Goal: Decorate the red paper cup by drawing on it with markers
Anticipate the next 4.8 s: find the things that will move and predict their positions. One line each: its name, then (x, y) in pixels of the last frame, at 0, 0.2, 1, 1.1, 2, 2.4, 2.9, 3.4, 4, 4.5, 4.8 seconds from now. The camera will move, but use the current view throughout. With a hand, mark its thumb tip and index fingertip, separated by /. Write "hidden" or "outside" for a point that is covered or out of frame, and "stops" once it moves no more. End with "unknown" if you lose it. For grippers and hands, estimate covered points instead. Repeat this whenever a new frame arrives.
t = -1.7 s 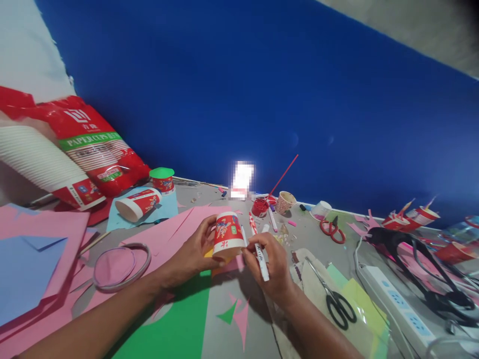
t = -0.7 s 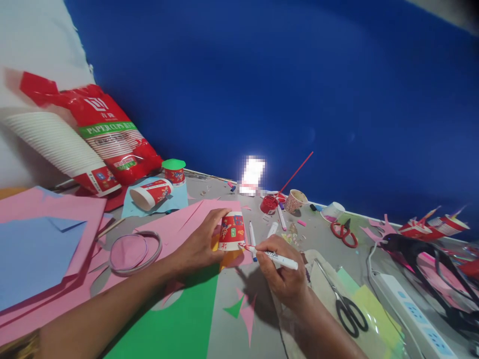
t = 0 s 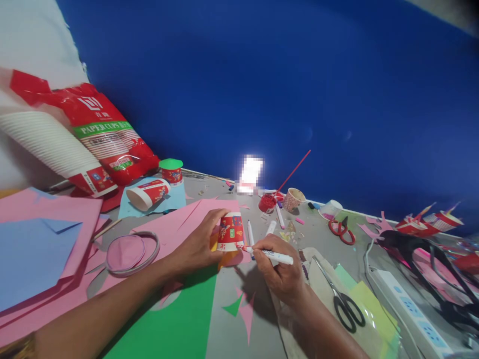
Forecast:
red paper cup: (231, 232) (231, 232) (230, 233) (230, 231) (218, 219) (223, 217) (223, 212) (221, 234) (230, 224) (228, 219) (232, 226)
white marker with red-stained tip: (269, 255) (271, 252) (269, 252) (276, 247) (274, 230) (275, 228) (274, 225) (268, 232) (265, 232) (277, 229) (285, 238)
left hand: (237, 252)/(233, 214) (238, 252)/(232, 214) (238, 253)/(233, 213) (238, 251)/(232, 213) (213, 232)/(217, 201) (219, 228)/(218, 199) (219, 225)/(211, 199) (200, 241)/(232, 231) (224, 241)/(221, 207) (226, 234)/(221, 203) (232, 242)/(223, 206)
right hand: (259, 248)/(253, 256) (261, 246)/(256, 254) (261, 245)/(255, 256) (267, 240)/(262, 250) (270, 226)/(267, 222) (270, 225)/(267, 216) (271, 226)/(267, 215) (264, 232)/(260, 221) (261, 234)/(257, 219) (269, 228)/(263, 225) (276, 234)/(271, 238)

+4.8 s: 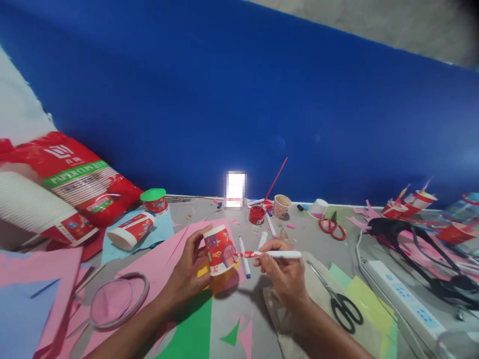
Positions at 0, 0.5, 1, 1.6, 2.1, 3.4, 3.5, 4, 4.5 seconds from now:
white marker with red-stained tip: (271, 254) (267, 264) (267, 262) (267, 259) (268, 260) (270, 257) stops
right hand: (261, 253)/(259, 257) (255, 262)/(253, 266) (255, 259)/(252, 262) (256, 257)/(253, 261) (256, 257)/(254, 262) (259, 256)/(257, 261) stops

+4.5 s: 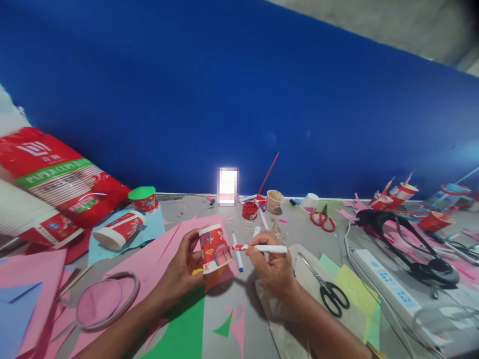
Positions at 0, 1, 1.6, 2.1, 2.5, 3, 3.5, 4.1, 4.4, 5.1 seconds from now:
red paper cup: (215, 248) (216, 250) (216, 252) (216, 249) (214, 246) (206, 243) (203, 243) (206, 243) (210, 245) (221, 258)
white marker with red-stained tip: (259, 248) (258, 250) (251, 259) (260, 247) (263, 237) (261, 231) (267, 223) (263, 235) (261, 239) (261, 239)
left hand: (218, 267)/(205, 233) (219, 270)/(208, 231) (222, 272)/(209, 233) (219, 269)/(207, 233) (215, 265)/(206, 231) (204, 262)/(202, 229) (200, 257)/(202, 228) (205, 262)/(201, 228) (209, 270)/(204, 229) (220, 289)/(217, 235)
right hand: (249, 248)/(247, 252) (248, 250)/(247, 256) (243, 256)/(241, 262) (252, 246)/(251, 251) (254, 236)/(253, 237) (255, 232)/(251, 224) (265, 223)/(266, 222) (264, 239)/(261, 235) (257, 235)/(260, 219) (228, 285)/(228, 237)

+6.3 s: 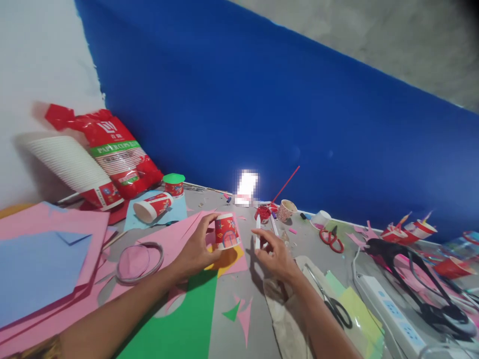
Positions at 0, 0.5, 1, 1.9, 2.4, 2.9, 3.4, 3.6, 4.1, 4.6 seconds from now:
red paper cup: (227, 231) (229, 237) (229, 239) stops
white marker with blue end: (257, 234) (262, 255) (255, 259) (256, 256) (266, 250) (265, 252) (263, 252) (265, 253) stops
left hand: (228, 248)/(222, 218) (234, 254)/(226, 221) stops
right hand: (258, 252)/(250, 233) (254, 253)/(251, 253) (246, 256)/(242, 261) (248, 254)/(244, 256) (259, 248)/(256, 250) stops

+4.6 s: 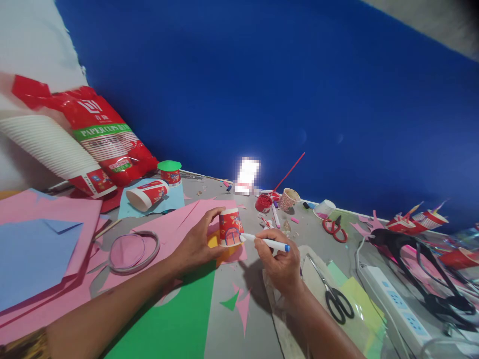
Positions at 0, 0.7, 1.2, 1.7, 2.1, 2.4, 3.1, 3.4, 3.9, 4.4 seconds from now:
white marker with blue end: (267, 242) (254, 252) (255, 251) (254, 250) (257, 248) (259, 246) (264, 245) (265, 244) (270, 242) (272, 241)
right hand: (258, 238)/(254, 244) (246, 248)/(241, 254) (245, 246)/(241, 252) (246, 246)/(243, 250) (249, 243)/(245, 247) (251, 241)/(247, 244) (255, 240)/(251, 243) (256, 239)/(252, 242) (261, 238)/(256, 243) (264, 235)/(260, 239)

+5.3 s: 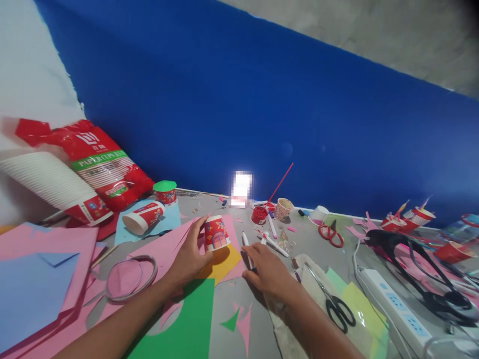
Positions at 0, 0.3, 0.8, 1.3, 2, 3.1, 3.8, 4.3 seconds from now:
white marker with red-stained tip: (275, 246) (275, 246) (275, 246) (275, 246) (275, 246) (275, 246) (274, 205) (267, 215)
left hand: (212, 249)/(210, 217) (213, 249)/(209, 219) (211, 249)/(209, 218) (217, 248)/(211, 224) (223, 248)/(213, 224) (220, 247)/(211, 221) (224, 247)/(214, 224) (224, 248)/(217, 224)
right hand: (246, 272)/(240, 251) (239, 284)/(239, 260) (259, 244)/(256, 251) (260, 240)/(258, 249) (297, 195)/(293, 206) (275, 220)/(279, 224) (276, 209)/(272, 208) (268, 205)/(269, 211)

